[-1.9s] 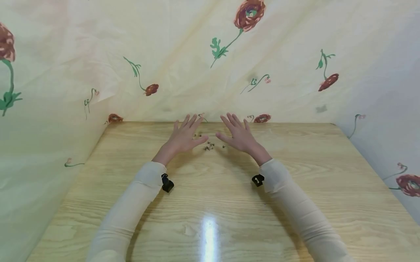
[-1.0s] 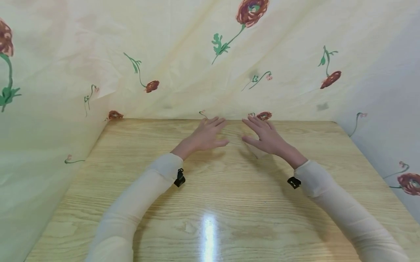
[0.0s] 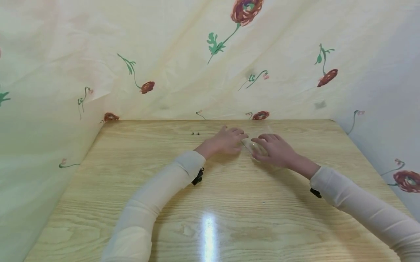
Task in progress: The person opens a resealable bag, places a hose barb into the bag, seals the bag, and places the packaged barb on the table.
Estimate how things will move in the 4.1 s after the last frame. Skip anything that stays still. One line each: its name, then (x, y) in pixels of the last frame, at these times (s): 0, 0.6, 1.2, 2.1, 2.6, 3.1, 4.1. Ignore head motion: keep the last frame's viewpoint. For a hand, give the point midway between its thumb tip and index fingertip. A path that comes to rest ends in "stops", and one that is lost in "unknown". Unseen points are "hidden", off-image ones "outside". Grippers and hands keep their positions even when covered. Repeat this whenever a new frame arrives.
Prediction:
small clear resealable bag: (256, 143) (256, 143) (249, 142) (243, 143) (240, 143) (239, 141) (223, 131)
left hand: (252, 142) (249, 146) (244, 151) (239, 154) (240, 149) (240, 141) (231, 119)
right hand: (260, 148) (258, 152) (254, 156) (252, 156) (252, 149) (252, 139) (239, 121)

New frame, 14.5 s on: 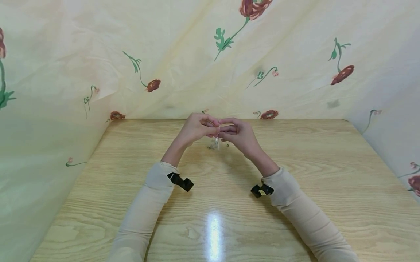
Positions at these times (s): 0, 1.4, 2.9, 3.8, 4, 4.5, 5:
left hand: (226, 128) (226, 128) (225, 128) (221, 126) (219, 125) stops
right hand: (225, 128) (226, 128) (227, 129) (230, 128) (232, 126) stops

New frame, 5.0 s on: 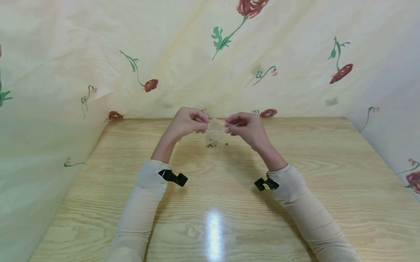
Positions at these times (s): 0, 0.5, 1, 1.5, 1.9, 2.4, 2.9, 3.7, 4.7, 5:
left hand: (214, 125) (215, 124) (220, 120) (223, 115) (232, 119) (237, 127) (234, 126) (232, 128) (225, 131) (224, 132)

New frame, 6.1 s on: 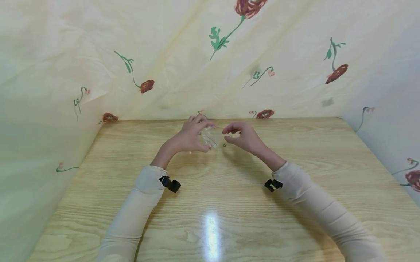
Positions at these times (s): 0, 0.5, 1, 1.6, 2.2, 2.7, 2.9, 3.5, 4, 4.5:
right hand: (231, 135) (233, 140) (233, 143) (232, 144) (231, 146) stops

